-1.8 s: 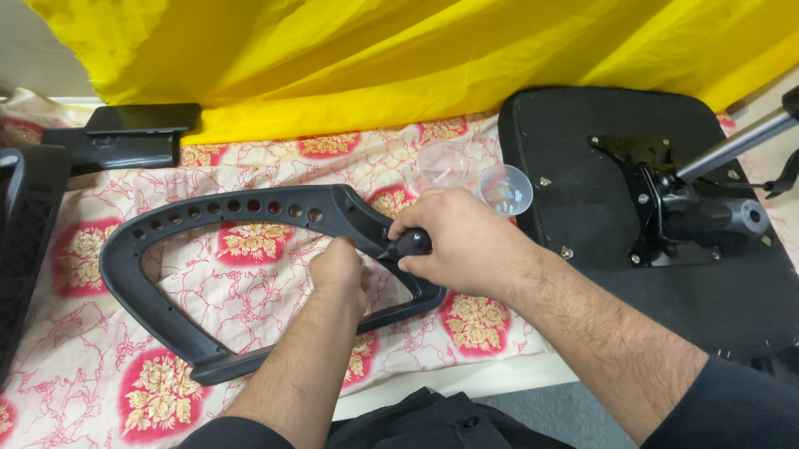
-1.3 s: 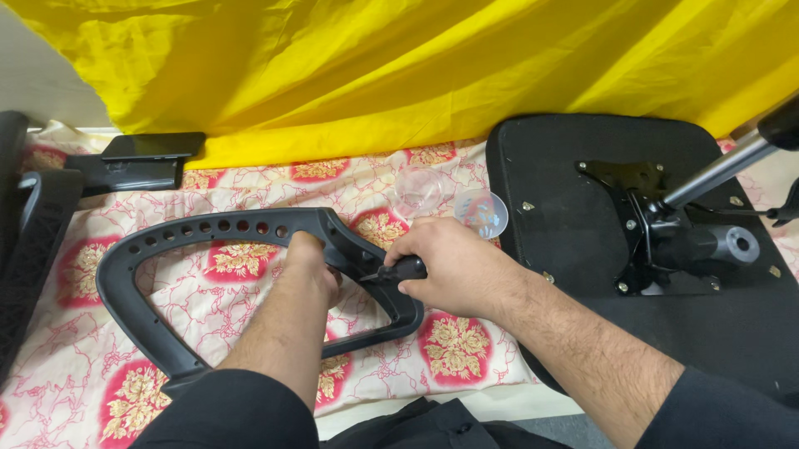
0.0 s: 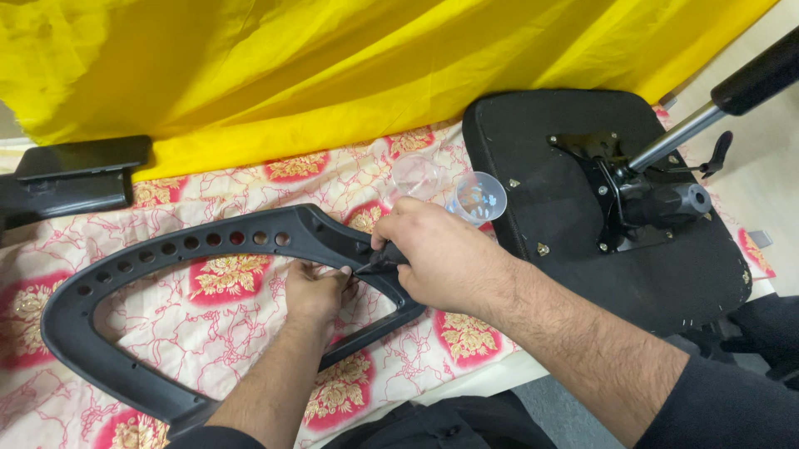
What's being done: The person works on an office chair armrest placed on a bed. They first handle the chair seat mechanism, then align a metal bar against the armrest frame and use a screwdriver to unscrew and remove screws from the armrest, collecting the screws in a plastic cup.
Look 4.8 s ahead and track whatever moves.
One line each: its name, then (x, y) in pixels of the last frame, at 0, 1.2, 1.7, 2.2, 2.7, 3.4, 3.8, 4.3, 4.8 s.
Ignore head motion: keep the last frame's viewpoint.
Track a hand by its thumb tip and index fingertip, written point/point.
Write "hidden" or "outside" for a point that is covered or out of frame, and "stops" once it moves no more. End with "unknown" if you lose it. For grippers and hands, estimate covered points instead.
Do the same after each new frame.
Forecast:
black-handled screwdriver: (381, 261) (380, 246) (379, 235) (368, 236) (363, 243) (363, 237) (366, 233) (365, 230) (364, 241)
right hand: (408, 269)/(382, 251) (378, 257)/(374, 203) (377, 239)/(398, 227) (382, 244)/(377, 224) (395, 247)/(362, 235) (386, 237)/(362, 229) (360, 238)/(388, 224) (361, 240)/(382, 220) (398, 243)/(363, 232)

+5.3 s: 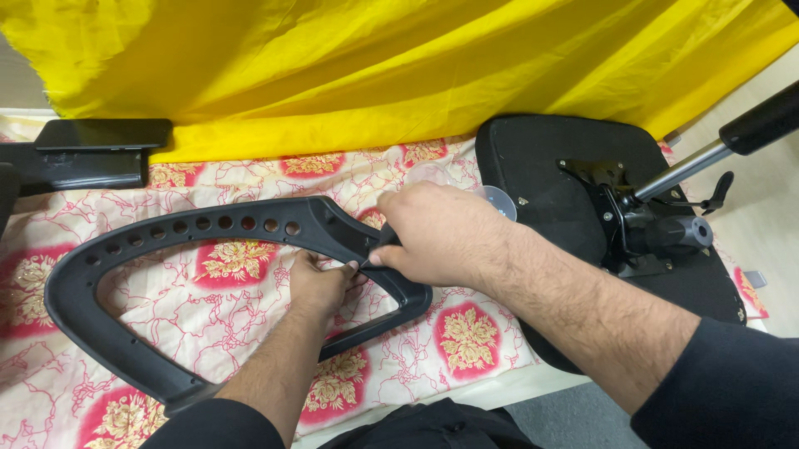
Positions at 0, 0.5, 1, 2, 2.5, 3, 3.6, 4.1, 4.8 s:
right hand: (381, 260)/(399, 229) (383, 247)/(394, 229) (399, 245)/(372, 232) (409, 249)/(382, 239) (399, 238)/(402, 231) (407, 253)/(391, 211) (412, 252)/(394, 241) (400, 258)/(383, 220) (380, 232)/(413, 233)

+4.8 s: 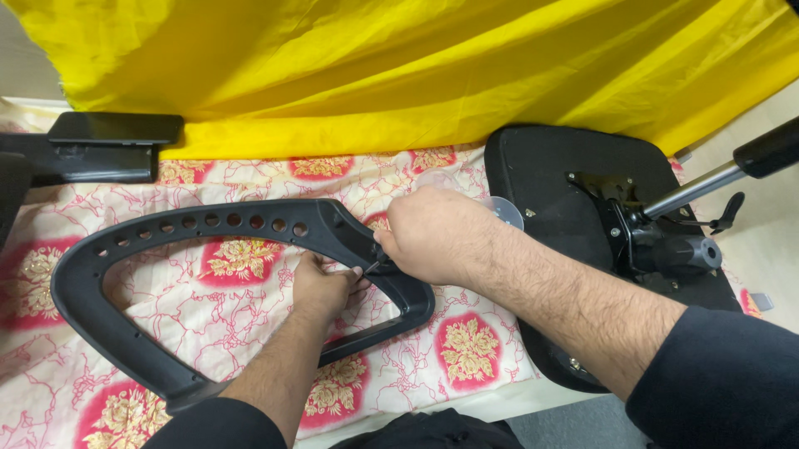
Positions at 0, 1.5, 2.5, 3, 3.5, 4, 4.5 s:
black-handled screwdriver: (385, 253) (394, 246) (406, 244) (407, 253) (388, 239) (391, 245) (400, 237)
right hand: (383, 239)/(416, 241) (394, 237)/(420, 223) (413, 227)/(437, 224) (418, 236)/(442, 234) (399, 247)/(397, 221) (402, 244)/(404, 219) (404, 243)/(415, 215)

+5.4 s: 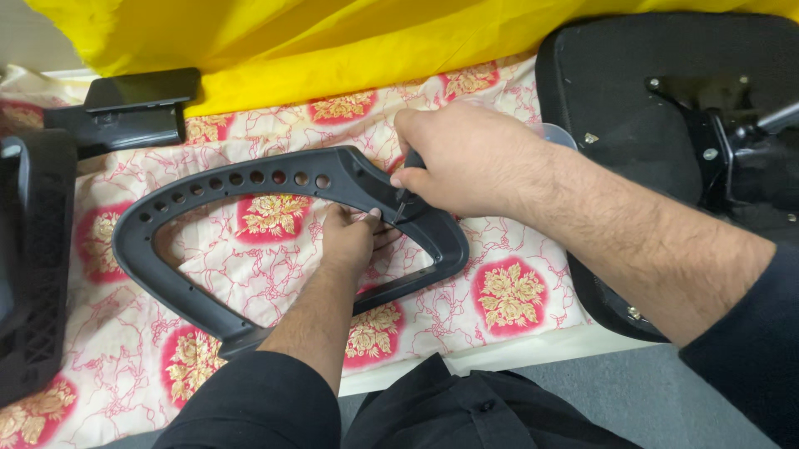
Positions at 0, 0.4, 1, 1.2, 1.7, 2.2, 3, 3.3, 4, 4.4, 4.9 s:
black-handled screwdriver: (409, 175) (427, 180) (409, 182) (400, 193) (404, 178) (401, 176) (402, 188) (400, 202) (401, 212) (407, 198) (423, 180)
right hand: (401, 183)/(420, 151) (431, 167)/(439, 142) (405, 180)/(408, 139) (392, 183)/(389, 139) (398, 170)/(409, 132) (393, 174)/(406, 131) (413, 176)/(413, 153) (382, 192)/(402, 165) (390, 198)/(404, 181) (427, 201)/(394, 192) (418, 181)/(423, 157)

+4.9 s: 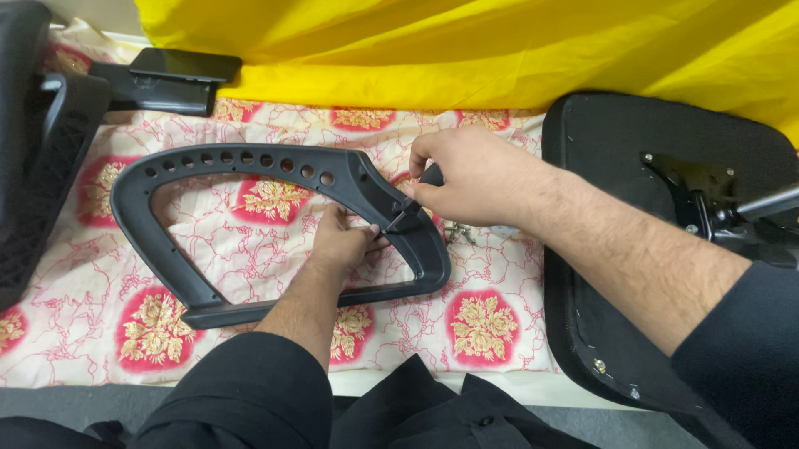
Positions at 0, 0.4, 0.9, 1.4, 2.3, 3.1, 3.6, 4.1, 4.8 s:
black plastic loop armrest with a row of holes: (297, 167) (301, 169) (309, 172) (315, 171) (317, 171) (302, 168) stops
black-handled screwdriver: (418, 196) (414, 195) (421, 198) (408, 208) (420, 213) (543, 245) (538, 257) (529, 265) (500, 285)
left hand: (377, 226)/(361, 205) (378, 229)/(363, 210) (386, 233)/(371, 215) (392, 233)/(376, 213) (395, 233)/(378, 213) (384, 220)/(360, 207) (391, 274)/(372, 221) (397, 278)/(371, 225) (376, 256)/(370, 238)
right hand: (413, 194)/(422, 176) (430, 201)/(413, 181) (433, 210)/(424, 185) (422, 217)/(411, 199) (430, 225)/(426, 198) (562, 259)/(565, 240) (548, 274)/(557, 258) (536, 284)/(548, 264) (534, 302)/(527, 284)

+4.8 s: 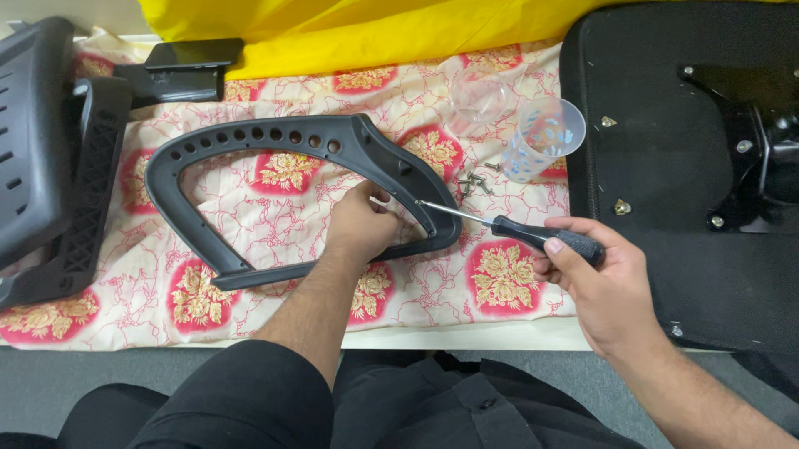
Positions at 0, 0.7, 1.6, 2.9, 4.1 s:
black plastic loop armrest with a row of holes: (305, 138) (305, 138) (305, 138) (303, 135) (325, 135)
black-handled screwdriver: (518, 231) (508, 231) (521, 233) (463, 159) (519, 195)
left hand: (391, 216)/(384, 200) (401, 218)/(403, 217) (431, 236)/(417, 217) (412, 205)/(416, 204) (438, 197)/(442, 190)
right hand: (554, 244)/(548, 227) (536, 240)/(531, 227) (546, 246)/(543, 228) (451, 215)/(466, 193) (526, 211)/(531, 184)

